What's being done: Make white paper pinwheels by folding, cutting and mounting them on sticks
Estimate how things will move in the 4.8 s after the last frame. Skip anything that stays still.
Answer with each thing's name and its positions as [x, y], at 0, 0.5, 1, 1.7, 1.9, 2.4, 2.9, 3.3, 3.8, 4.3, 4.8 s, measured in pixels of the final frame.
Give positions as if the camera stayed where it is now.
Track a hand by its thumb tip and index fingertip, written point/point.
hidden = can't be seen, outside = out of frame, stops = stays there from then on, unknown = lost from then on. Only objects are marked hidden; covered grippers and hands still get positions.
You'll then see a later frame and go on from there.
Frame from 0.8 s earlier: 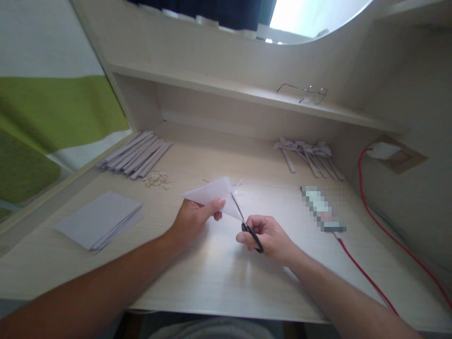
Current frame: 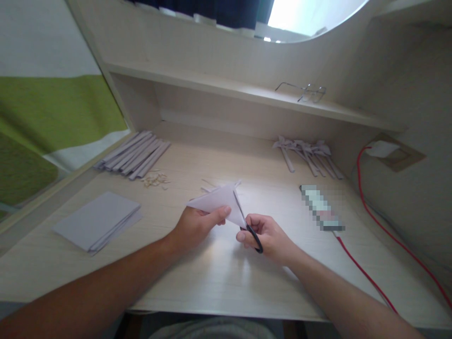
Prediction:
black-handled scissors: [246, 224] [247, 224] [246, 223] [247, 223] [247, 222] [255, 207] [263, 201] stops
white paper folded into a triangle: [221, 202] [222, 203] [223, 206] [224, 206] [224, 208] [225, 208] [230, 206] [237, 209] [244, 201] [244, 206] [241, 237]
left hand: [230, 209]/[223, 220] [230, 211]/[224, 222] [229, 205]/[224, 220] [230, 206]/[224, 222] [232, 209]/[226, 224] [231, 206]/[225, 221] [234, 213]/[228, 223] [235, 211]/[235, 228] [228, 200]/[230, 214] [230, 216]/[237, 204] [229, 234]/[236, 237]
right hand: [234, 236]/[248, 237] [235, 236]/[248, 238] [235, 236]/[245, 236] [236, 233]/[247, 237] [236, 232]/[245, 235] [243, 217]/[254, 225] [267, 210]/[273, 209] [254, 212]/[253, 214] [257, 207]/[259, 200] [256, 216]/[254, 215] [254, 239]/[243, 233]

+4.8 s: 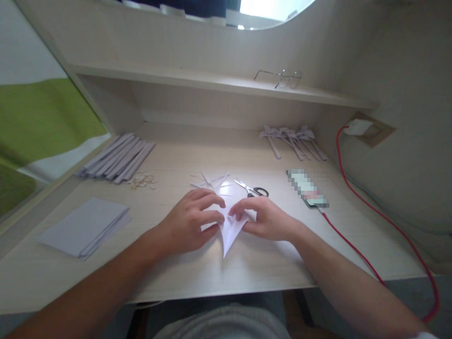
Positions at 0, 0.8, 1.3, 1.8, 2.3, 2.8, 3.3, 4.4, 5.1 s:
white paper folded into a triangle: [230, 224] [239, 246] [240, 240] [241, 238] [238, 235] stops
left hand: [218, 223]/[225, 224] [224, 254]/[226, 256] [230, 255]/[231, 259] [229, 244]/[229, 252] [227, 241]/[223, 247] [227, 241]/[223, 247] [227, 240]/[222, 246] [220, 245]/[219, 252] [217, 254]/[224, 253]
right hand: [243, 224]/[232, 220] [256, 258]/[242, 249] [258, 257]/[246, 255] [249, 233]/[252, 239] [246, 225]/[249, 232] [245, 225]/[248, 230] stops

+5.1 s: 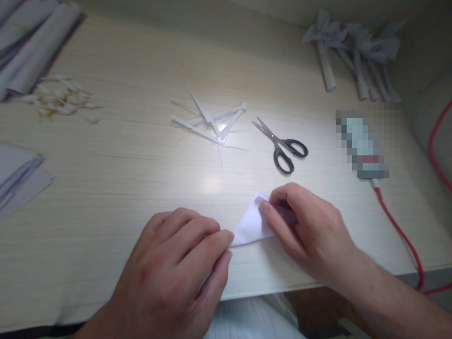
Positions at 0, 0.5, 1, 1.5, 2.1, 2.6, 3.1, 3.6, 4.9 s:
white paper folded into a triangle: [254, 224] [260, 226] [259, 227] [258, 227] [257, 226] [256, 226] [256, 223] [261, 223] [265, 219]
left hand: [222, 249]/[233, 248] [229, 253]/[238, 259] [223, 265]/[238, 261] [234, 251]/[237, 258] [233, 248]/[235, 258] [234, 247]/[239, 253] [234, 251]/[249, 251] [241, 260]/[254, 256] [235, 268]/[256, 256]
right hand: [265, 208]/[272, 210] [277, 234]/[273, 234] [271, 223]/[271, 231] [271, 222]/[271, 229] [270, 223]/[271, 226] [270, 221]/[269, 224] [267, 218]/[268, 222] [267, 216]/[273, 205] [249, 288]/[261, 229]

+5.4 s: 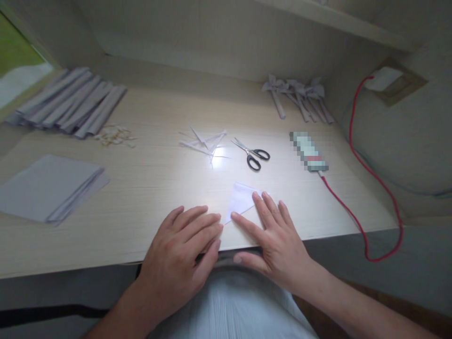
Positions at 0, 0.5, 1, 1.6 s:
left hand: [216, 238]/[227, 228] [227, 236]/[236, 222] [228, 222]/[235, 209] [232, 214]/[232, 216]
right hand: [236, 256]/[233, 215] [243, 250]/[256, 199] [263, 204]/[255, 196] [256, 212]/[250, 201]

